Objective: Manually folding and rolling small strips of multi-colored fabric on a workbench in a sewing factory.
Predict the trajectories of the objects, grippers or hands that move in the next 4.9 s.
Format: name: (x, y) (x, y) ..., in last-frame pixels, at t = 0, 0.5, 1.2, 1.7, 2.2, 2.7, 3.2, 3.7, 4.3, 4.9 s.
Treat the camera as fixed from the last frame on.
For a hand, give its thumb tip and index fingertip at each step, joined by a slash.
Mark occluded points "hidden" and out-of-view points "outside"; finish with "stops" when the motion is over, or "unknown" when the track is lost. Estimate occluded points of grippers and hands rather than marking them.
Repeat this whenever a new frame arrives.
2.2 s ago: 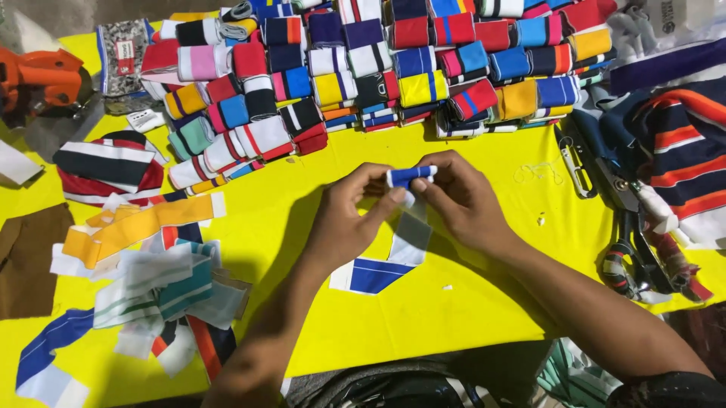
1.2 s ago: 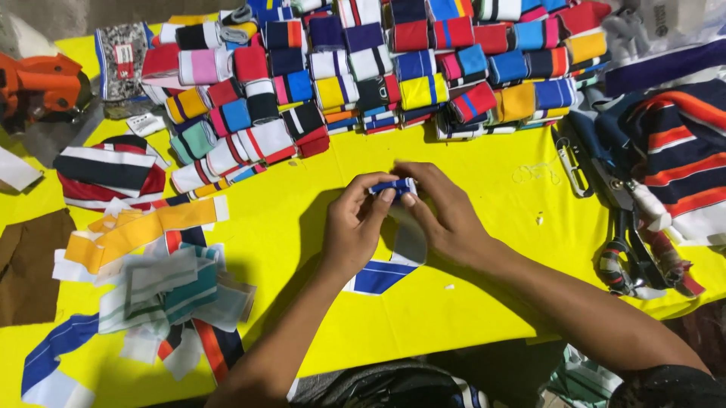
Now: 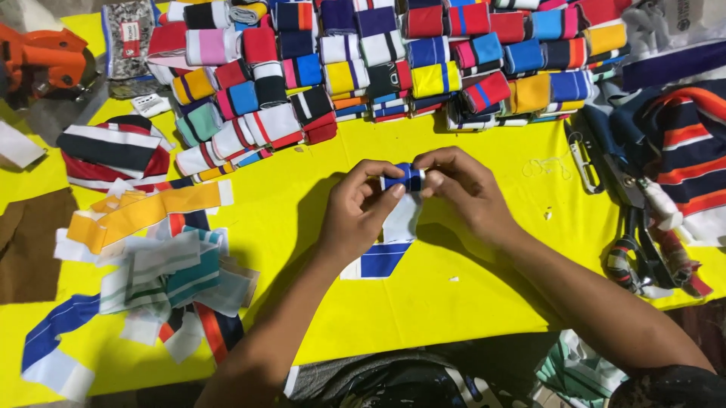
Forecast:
blue fabric strip with thin white stripes: (400, 210) (403, 208) (404, 207) (405, 203) (397, 192) (409, 197) (409, 200) (400, 189) (409, 190) (407, 188)
left hand: (399, 189)/(400, 173) (404, 192)/(401, 176) (394, 188)/(397, 177) (400, 190)/(393, 166) (390, 184)/(392, 172) (402, 191)/(397, 174) (385, 196)/(398, 179) (400, 188)/(398, 178) stops
right hand: (431, 179)/(416, 165) (416, 190)/(407, 176) (421, 188)/(410, 174) (419, 188)/(405, 170) (402, 202)/(388, 164) (420, 188)/(413, 174) (437, 183)/(421, 168) (415, 194)/(411, 151) (421, 193)/(410, 175) (424, 191)/(408, 165)

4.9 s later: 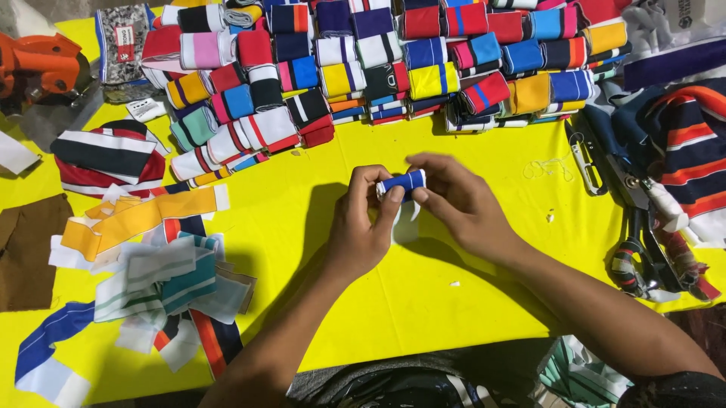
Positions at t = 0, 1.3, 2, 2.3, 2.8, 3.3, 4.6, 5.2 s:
blue fabric strip with thin white stripes: (404, 190) (397, 185) (395, 185) (404, 180) (404, 188) (403, 185) (399, 183) (555, 71)
left hand: (396, 193)/(391, 180) (393, 197)/(382, 161) (390, 193)/(381, 164) (399, 195)/(394, 171) (397, 198)/(393, 168) (395, 191)/(392, 175) (391, 184)/(385, 182) (394, 191)/(389, 176)
right hand: (422, 193)/(405, 167) (412, 194)/(396, 182) (414, 194)/(402, 190) (424, 186)/(410, 171) (434, 190)/(413, 178) (414, 195)/(402, 172) (419, 184)/(407, 177) (584, 77)/(580, 61)

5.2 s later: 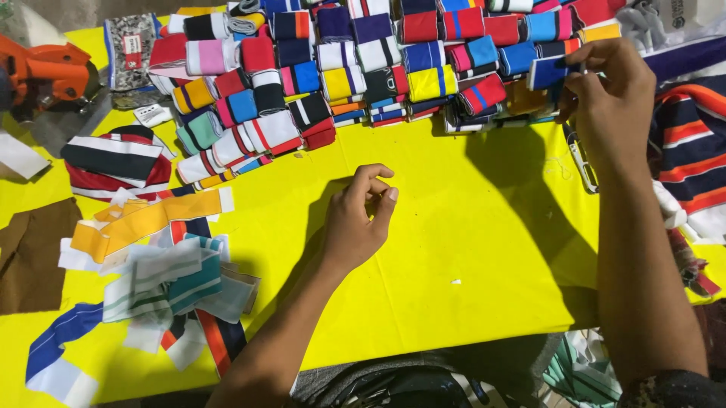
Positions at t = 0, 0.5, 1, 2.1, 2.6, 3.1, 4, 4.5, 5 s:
blue fabric strip with thin white stripes: (550, 73) (523, 83) stops
teal fabric strip with white stripes: (196, 282) (196, 282) (196, 282) (325, 236) (392, 200) (400, 210) (389, 223) (394, 220) (397, 217)
left hand: (395, 191)/(390, 178) (396, 194)/(393, 180) (370, 202)/(373, 192) (356, 214)/(354, 210) (399, 198)/(393, 177) (415, 220)/(408, 191) (382, 202)/(398, 183) (400, 202)/(395, 192) (397, 199)/(394, 193)
right hand: (579, 78)/(575, 63) (528, 80)/(533, 72) (480, 143)/(480, 139) (407, 218)/(389, 197) (419, 186)/(400, 186) (429, 189)/(410, 176) (418, 196)/(408, 185) stops

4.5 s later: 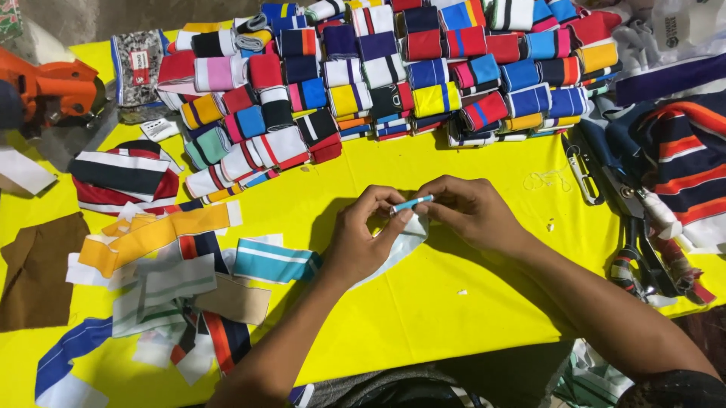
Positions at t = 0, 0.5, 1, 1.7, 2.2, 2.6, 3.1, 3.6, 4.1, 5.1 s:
left hand: (408, 213)/(402, 203) (404, 210)/(401, 204) (397, 212)/(399, 201) (395, 214)/(397, 197) (393, 212)/(403, 203) (405, 214)/(407, 203) (407, 211)/(398, 192) (403, 207)/(404, 207) (400, 204)/(397, 205) (388, 206)/(401, 197)

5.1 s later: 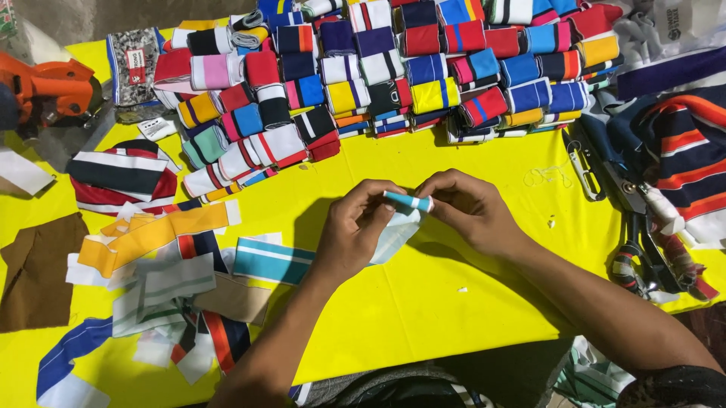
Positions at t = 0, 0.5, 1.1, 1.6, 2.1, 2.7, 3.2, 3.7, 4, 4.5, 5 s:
teal fabric strip with white stripes: (397, 228) (399, 221) (424, 190) (431, 205) (417, 230) (411, 238) stops
left hand: (387, 203)/(399, 194) (400, 204)/(406, 197) (391, 223)/(387, 212) (422, 230)/(419, 233) (402, 216)/(403, 200) (393, 214)/(404, 203) (406, 215)/(399, 188) (405, 213)/(403, 202) (406, 216)/(405, 204) (400, 214)/(404, 203) (406, 218)/(405, 208)
right hand: (425, 207)/(417, 196) (415, 213)/(409, 187) (484, 143)/(491, 132) (455, 167)/(462, 150) (428, 205)/(424, 189) (433, 204)/(420, 191) (422, 215)/(409, 190) (421, 214)/(411, 200) (422, 213)/(412, 203) (428, 210)/(414, 197) (434, 206)/(413, 199)

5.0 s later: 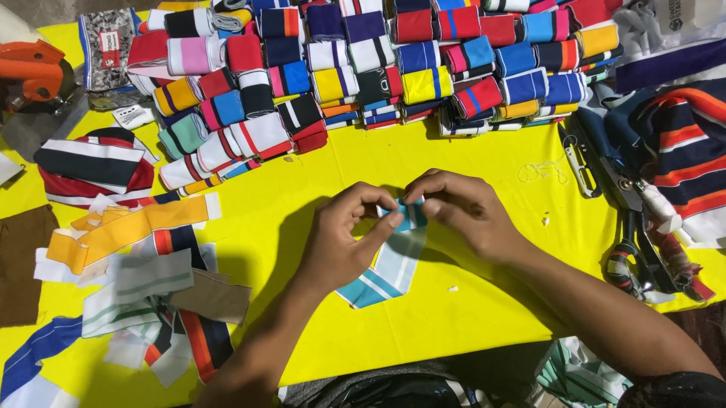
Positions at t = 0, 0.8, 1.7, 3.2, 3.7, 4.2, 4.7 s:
teal fabric strip with white stripes: (402, 239) (399, 234) (394, 235) (406, 203) (402, 207) (403, 216) (403, 217)
left hand: (396, 217)/(396, 206) (391, 207)/(390, 198) (392, 216)/(383, 184) (404, 226)/(391, 186) (392, 215)/(390, 202) stops
right hand: (426, 204)/(404, 197) (413, 214)/(404, 203) (419, 206)/(402, 198) (427, 202)/(425, 190) (420, 209)/(410, 196) (434, 202)/(411, 195) (412, 208)/(403, 193)

